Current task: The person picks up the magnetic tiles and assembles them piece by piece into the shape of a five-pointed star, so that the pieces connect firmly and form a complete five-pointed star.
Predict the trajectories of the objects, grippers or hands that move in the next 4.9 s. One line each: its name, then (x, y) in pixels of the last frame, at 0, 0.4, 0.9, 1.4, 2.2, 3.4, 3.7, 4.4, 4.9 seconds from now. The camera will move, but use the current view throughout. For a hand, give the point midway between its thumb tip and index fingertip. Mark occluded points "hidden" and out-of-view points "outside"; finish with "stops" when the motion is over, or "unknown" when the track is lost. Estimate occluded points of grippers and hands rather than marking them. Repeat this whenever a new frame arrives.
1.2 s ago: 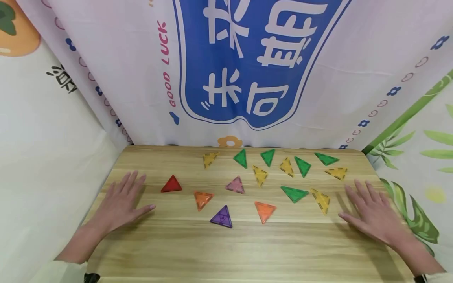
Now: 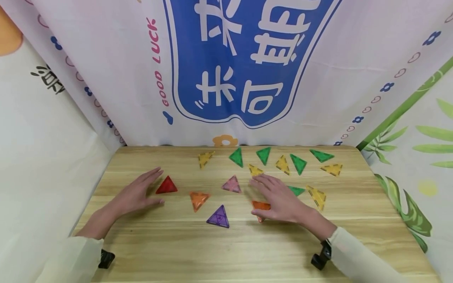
red triangle tile: (167, 186) (167, 186) (168, 186) (169, 185) (184, 194) (191, 197) (193, 195) (199, 194) (200, 197)
orange triangle tile: (198, 200) (198, 200) (198, 200) (198, 199) (198, 191) (202, 189) (202, 188) (208, 186) (208, 189)
pink triangle tile: (232, 186) (232, 186) (232, 186) (232, 186) (232, 186) (232, 185) (232, 185) (221, 189) (219, 188)
left hand: (158, 186) (161, 185) (162, 184) (166, 184) (182, 192) (192, 194) (192, 193) (198, 192) (201, 188)
right hand: (245, 196) (214, 199) (194, 200) (190, 201) (191, 193) (228, 185) (226, 185) (213, 189) (215, 189)

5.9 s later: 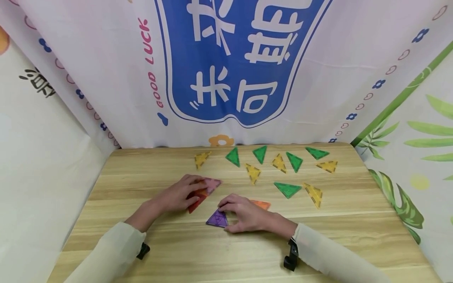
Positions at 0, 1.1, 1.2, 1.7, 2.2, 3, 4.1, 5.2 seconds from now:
red triangle tile: (195, 204) (206, 214) (207, 214) (209, 214) (210, 213) (210, 213) (213, 213) (172, 207)
orange triangle tile: (200, 193) (204, 201) (206, 201) (206, 201) (205, 201) (206, 201) (207, 202) (173, 194)
pink triangle tile: (212, 185) (212, 189) (213, 189) (214, 189) (212, 188) (213, 189) (213, 188) (183, 186)
purple triangle tile: (218, 219) (224, 193) (225, 192) (225, 191) (224, 189) (224, 189) (223, 187) (192, 188)
orange triangle tile: (263, 204) (263, 204) (263, 204) (263, 204) (258, 208) (256, 209) (230, 196) (194, 202)
left hand: (198, 192) (202, 200) (202, 200) (203, 200) (204, 200) (206, 199) (206, 200) (169, 191)
right hand: (216, 220) (221, 192) (220, 191) (229, 193) (246, 207) (244, 209) (223, 193) (189, 198)

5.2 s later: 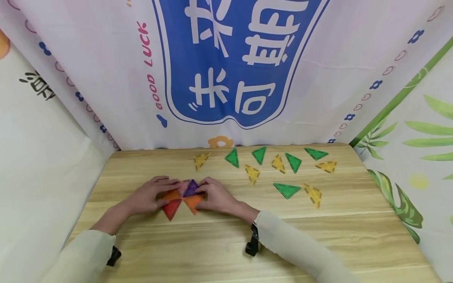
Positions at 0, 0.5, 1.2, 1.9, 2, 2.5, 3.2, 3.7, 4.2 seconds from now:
red triangle tile: (171, 208) (148, 208) (138, 210) hidden hidden hidden hidden (137, 209) (137, 209)
orange triangle tile: (172, 195) (151, 194) (142, 195) stops
pink triangle tile: (183, 187) (162, 187) (154, 188) hidden hidden hidden (152, 187) stops
purple triangle tile: (192, 189) (172, 188) (163, 190) stops
orange triangle tile: (193, 203) (171, 203) (162, 204) stops
yellow triangle tile: (200, 161) (200, 161) (200, 161) (200, 161) (200, 161) (200, 161) (200, 162) (199, 170) (203, 180)
yellow triangle tile: (252, 174) (252, 174) (252, 174) (252, 174) (252, 174) (253, 174) (253, 174) (237, 179) (220, 183)
left hand: (169, 193) (147, 193) (143, 192) (179, 177) (183, 174) (190, 165) (193, 165) (191, 173) (196, 184)
right hand: (188, 199) (168, 199) (162, 200) (234, 181) (239, 180) (246, 180) (246, 180) (231, 183) (212, 188)

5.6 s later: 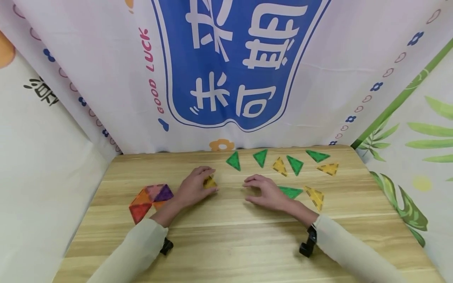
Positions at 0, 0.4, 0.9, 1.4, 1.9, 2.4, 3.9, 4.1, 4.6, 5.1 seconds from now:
green triangle tile: (234, 161) (234, 161) (234, 161) (235, 161) (232, 161) (229, 165) (232, 177) (232, 177) (235, 181) (230, 176)
yellow triangle tile: (316, 197) (316, 197) (316, 197) (316, 198) (311, 192) (288, 182) (240, 174) stops
left hand: (211, 180) (223, 168) (228, 163) (232, 162) (229, 163) (225, 166) (226, 180) (227, 180) (237, 180) (262, 186)
right hand: (238, 192) (271, 195) (301, 196) (309, 203) (306, 198) (281, 186) (234, 180) (234, 180) (255, 178) (292, 175)

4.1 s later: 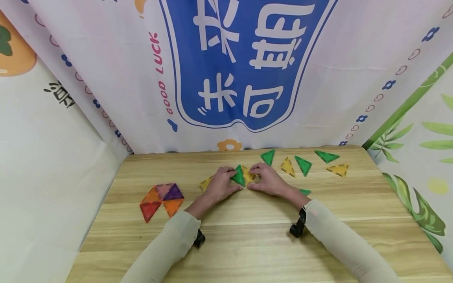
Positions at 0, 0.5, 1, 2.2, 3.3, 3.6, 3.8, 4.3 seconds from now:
green triangle tile: (305, 192) (305, 192) (305, 192) (296, 194) (294, 201) (294, 208) (294, 216) (294, 225)
yellow triangle tile: (339, 169) (339, 169) (339, 169) (338, 170) (332, 189) (328, 200) (325, 208) (317, 226)
left hand: (234, 179) (244, 180) (270, 187) (290, 196) (284, 198) (284, 204) (284, 210) (283, 219)
right hand: (241, 180) (262, 178) (300, 176) (332, 171) (327, 189) (323, 199) (320, 208) (310, 224)

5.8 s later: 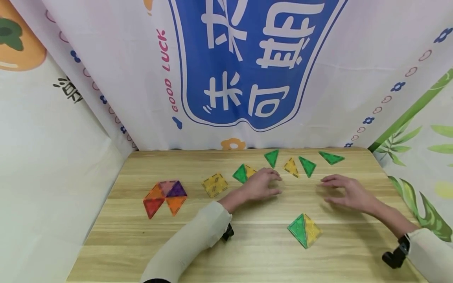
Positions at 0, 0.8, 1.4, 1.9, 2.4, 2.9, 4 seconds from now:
green triangle tile: (272, 157) (272, 158) (273, 158) (270, 159) (274, 163) (284, 180) (295, 195)
green triangle tile: (331, 158) (330, 158) (330, 158) (329, 160) (325, 167) (318, 185) (305, 200)
left hand: (275, 186) (267, 163) (266, 161) (263, 162) (265, 166) (275, 182) (286, 194)
right hand: (315, 193) (324, 161) (324, 161) (325, 162) (322, 170) (316, 189) (302, 203)

